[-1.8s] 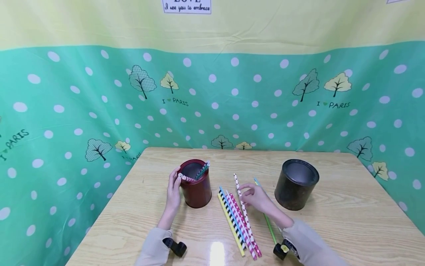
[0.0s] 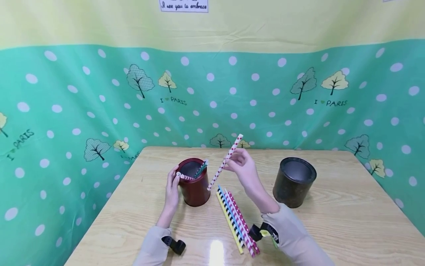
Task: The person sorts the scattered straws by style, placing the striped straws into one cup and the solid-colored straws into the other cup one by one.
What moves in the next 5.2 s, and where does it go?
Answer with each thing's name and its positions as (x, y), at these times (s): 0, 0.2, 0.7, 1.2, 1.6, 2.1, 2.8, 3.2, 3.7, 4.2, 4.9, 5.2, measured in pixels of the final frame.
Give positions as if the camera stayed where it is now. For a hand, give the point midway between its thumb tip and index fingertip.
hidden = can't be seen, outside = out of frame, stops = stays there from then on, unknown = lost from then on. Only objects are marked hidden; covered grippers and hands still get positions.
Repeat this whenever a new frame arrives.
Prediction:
white straw with red dots: (224, 162) (224, 158) (217, 155) (208, 158) (193, 167) stops
right hand: (225, 157) (227, 153) (219, 153) (208, 157) (212, 161) (224, 180) (231, 200) (232, 203) (232, 206) stops

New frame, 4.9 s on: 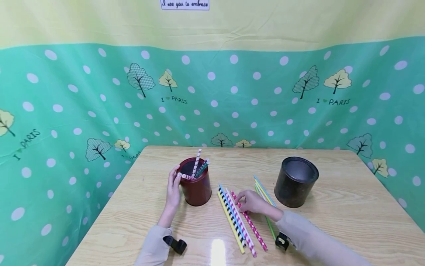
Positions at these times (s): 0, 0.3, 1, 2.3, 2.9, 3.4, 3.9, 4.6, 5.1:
pink straw with white dots: (248, 219) (249, 219) (238, 207) (222, 176) (221, 162) (217, 155) (209, 159) (202, 167) (198, 168)
right hand: (235, 209) (236, 207) (230, 188) (224, 165) (223, 154) (220, 152) (211, 155) (202, 161) (214, 170)

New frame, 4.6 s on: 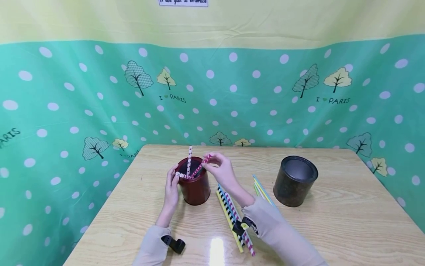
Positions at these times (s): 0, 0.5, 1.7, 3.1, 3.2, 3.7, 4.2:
right hand: (201, 161) (213, 170) (226, 199) (230, 210) (230, 211) stops

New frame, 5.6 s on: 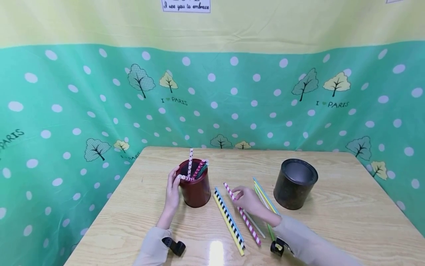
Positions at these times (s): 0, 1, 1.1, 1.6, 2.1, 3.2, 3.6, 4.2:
pink and white striped straw: (242, 213) (231, 192) (230, 190) (224, 178) (218, 166) (207, 159) (205, 161) (202, 168)
right hand: (231, 199) (225, 176) (225, 174) (220, 165) (217, 156) (208, 153) (204, 158) (209, 165)

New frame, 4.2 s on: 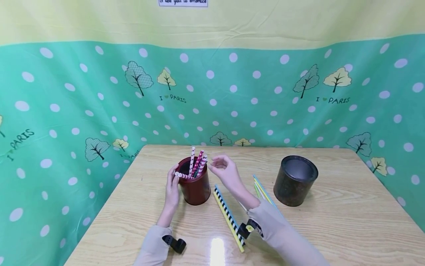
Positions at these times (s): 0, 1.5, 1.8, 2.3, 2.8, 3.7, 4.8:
light blue straw: (230, 213) (230, 213) (230, 213) (230, 213) (231, 213) (235, 209) (241, 205)
right hand: (209, 164) (221, 201) (221, 205) (221, 207) (220, 207) (225, 205) (224, 207)

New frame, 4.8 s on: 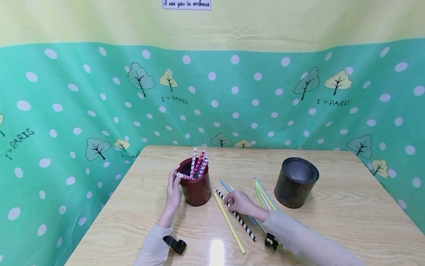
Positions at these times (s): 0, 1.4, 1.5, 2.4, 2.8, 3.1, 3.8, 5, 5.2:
black and white striped straw: (236, 214) (229, 194) (227, 193) (222, 171) (219, 159) (215, 156) (203, 153) (202, 161) (202, 163)
right hand: (225, 208) (225, 182) (224, 181) (225, 164) (221, 158) (216, 153) (203, 150) (202, 152) (202, 154)

